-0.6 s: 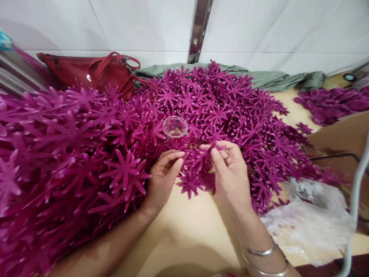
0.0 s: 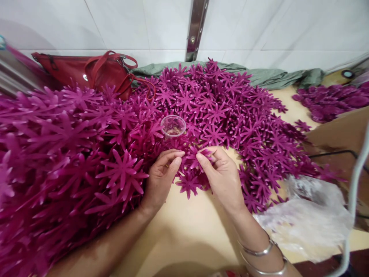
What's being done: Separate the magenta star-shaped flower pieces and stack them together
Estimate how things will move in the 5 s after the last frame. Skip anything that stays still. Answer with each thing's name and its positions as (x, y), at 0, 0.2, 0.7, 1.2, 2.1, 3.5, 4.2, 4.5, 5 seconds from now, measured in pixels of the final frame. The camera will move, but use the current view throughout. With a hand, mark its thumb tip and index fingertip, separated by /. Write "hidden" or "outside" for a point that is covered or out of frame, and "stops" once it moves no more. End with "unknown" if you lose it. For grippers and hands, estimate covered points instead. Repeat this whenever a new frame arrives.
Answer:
magenta star-shaped flower piece: (195, 158) (189, 163) (186, 160) hidden hidden hidden hidden hidden hidden
magenta star-shaped flower piece: hidden hidden hidden hidden hidden hidden (218, 144) (212, 177) (212, 177)
left hand: (179, 159)/(184, 155) (182, 161)/(185, 160) (174, 156)/(178, 155) stops
right hand: (198, 154)/(199, 157) (190, 160)/(191, 161) (191, 162)/(193, 152) (227, 146)/(213, 151) (211, 147)/(212, 140) (217, 146)/(217, 147) (215, 147)/(218, 151) (224, 155)/(220, 147) (214, 169)/(215, 164)

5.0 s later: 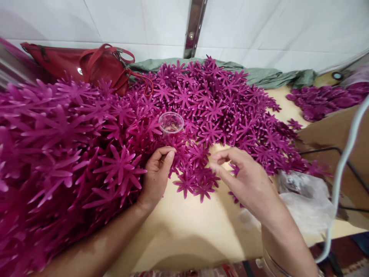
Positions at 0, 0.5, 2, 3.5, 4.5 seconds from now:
left hand: (172, 152)/(175, 152) (173, 152)/(175, 152) (174, 152)/(176, 153) (178, 157)/(177, 156) (175, 154)/(176, 152)
right hand: (211, 165)/(212, 160) (208, 168)/(211, 167) (200, 141)/(205, 147) (205, 140)/(209, 137) (200, 145)/(204, 146)

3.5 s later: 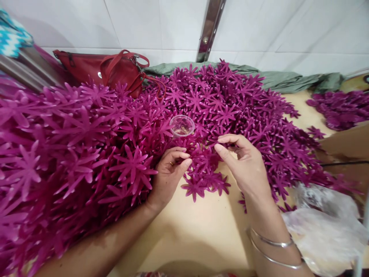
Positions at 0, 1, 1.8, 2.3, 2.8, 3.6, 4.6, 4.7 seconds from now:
magenta star-shaped flower piece: hidden (215, 147) (196, 159) (201, 162) (219, 161) (195, 160) (221, 153) (221, 153)
left hand: (188, 160)/(187, 159) (184, 157)/(186, 155) (190, 162)/(191, 163) (190, 161)/(191, 159) (184, 156)/(186, 154) (191, 161)/(190, 159) (181, 154)/(182, 156) (180, 155)/(181, 156)
right hand: (217, 145)/(221, 142) (211, 150)/(215, 151) (199, 156)/(201, 164) (195, 160)/(204, 168) (209, 156)/(216, 161) (197, 159)/(195, 156) (222, 145)/(226, 156) (222, 145)/(228, 153)

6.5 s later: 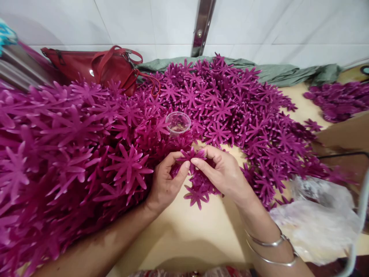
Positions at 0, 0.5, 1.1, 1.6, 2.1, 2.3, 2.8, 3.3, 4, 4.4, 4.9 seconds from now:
magenta star-shaped flower piece: (192, 158) (192, 160) (194, 158) (196, 157) (205, 146) (197, 153) (197, 156) (204, 153) (191, 157) (211, 144) (206, 153)
left hand: (188, 163)/(188, 157) (184, 157)/(184, 157) (186, 162)/(188, 156) (187, 164)/(192, 160) (183, 160)/(186, 156) (186, 159)/(185, 157) (188, 162)/(181, 163) (181, 156)/(169, 145) (184, 157)/(185, 157) (178, 152)/(180, 153) (180, 153)/(180, 155)
right hand: (193, 158)/(196, 163) (197, 163)/(203, 163) (198, 160)/(202, 160) (200, 155)/(204, 148) (212, 144)/(214, 139) (203, 153)/(203, 144) (198, 156)/(198, 145) (206, 147)/(209, 150) (197, 154)/(205, 158) (210, 144)/(214, 143) (203, 151)/(203, 151)

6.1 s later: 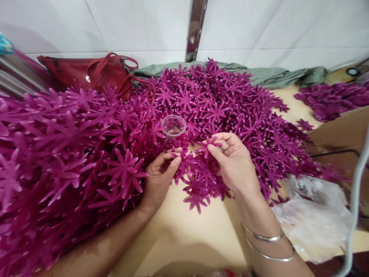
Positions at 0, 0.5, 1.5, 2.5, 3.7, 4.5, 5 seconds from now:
magenta star-shaped flower piece: (209, 146) (196, 157) hidden hidden hidden hidden hidden
magenta star-shaped flower piece: hidden hidden hidden hidden (209, 145) (200, 156) (206, 149)
left hand: (179, 158)/(179, 158) (180, 158)/(176, 161) (179, 159)/(184, 159) (186, 163)/(180, 164) (185, 162)/(178, 160) stops
right hand: (207, 145)/(214, 140) (197, 152)/(199, 154) (200, 161)/(204, 151) (184, 165)/(184, 152) (208, 143)/(212, 145) (196, 158)/(195, 155) (205, 147)/(210, 147)

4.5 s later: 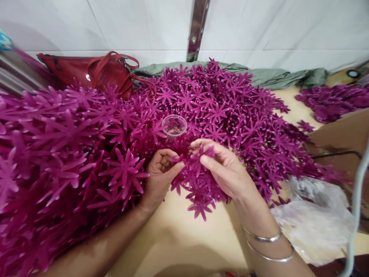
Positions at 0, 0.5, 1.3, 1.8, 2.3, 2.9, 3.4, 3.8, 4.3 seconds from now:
magenta star-shaped flower piece: (201, 157) (208, 150) (201, 155) (192, 160) (184, 155) (185, 159) (192, 158) (212, 142) (208, 147)
left hand: (184, 163)/(175, 157) (184, 161)/(177, 161) (187, 172)/(186, 155) (182, 161)/(182, 164) (180, 158)/(172, 159) (188, 163)/(180, 166) (190, 165)/(179, 168) (186, 161)/(182, 160) (186, 164)/(184, 154)
right hand: (197, 159)/(197, 156) (207, 148)/(211, 148) (201, 155)/(204, 156) (197, 156)/(204, 163) (208, 153)/(212, 147) (188, 161)/(185, 159) (195, 150)/(192, 152) (221, 138)/(213, 134) (208, 145)/(212, 142)

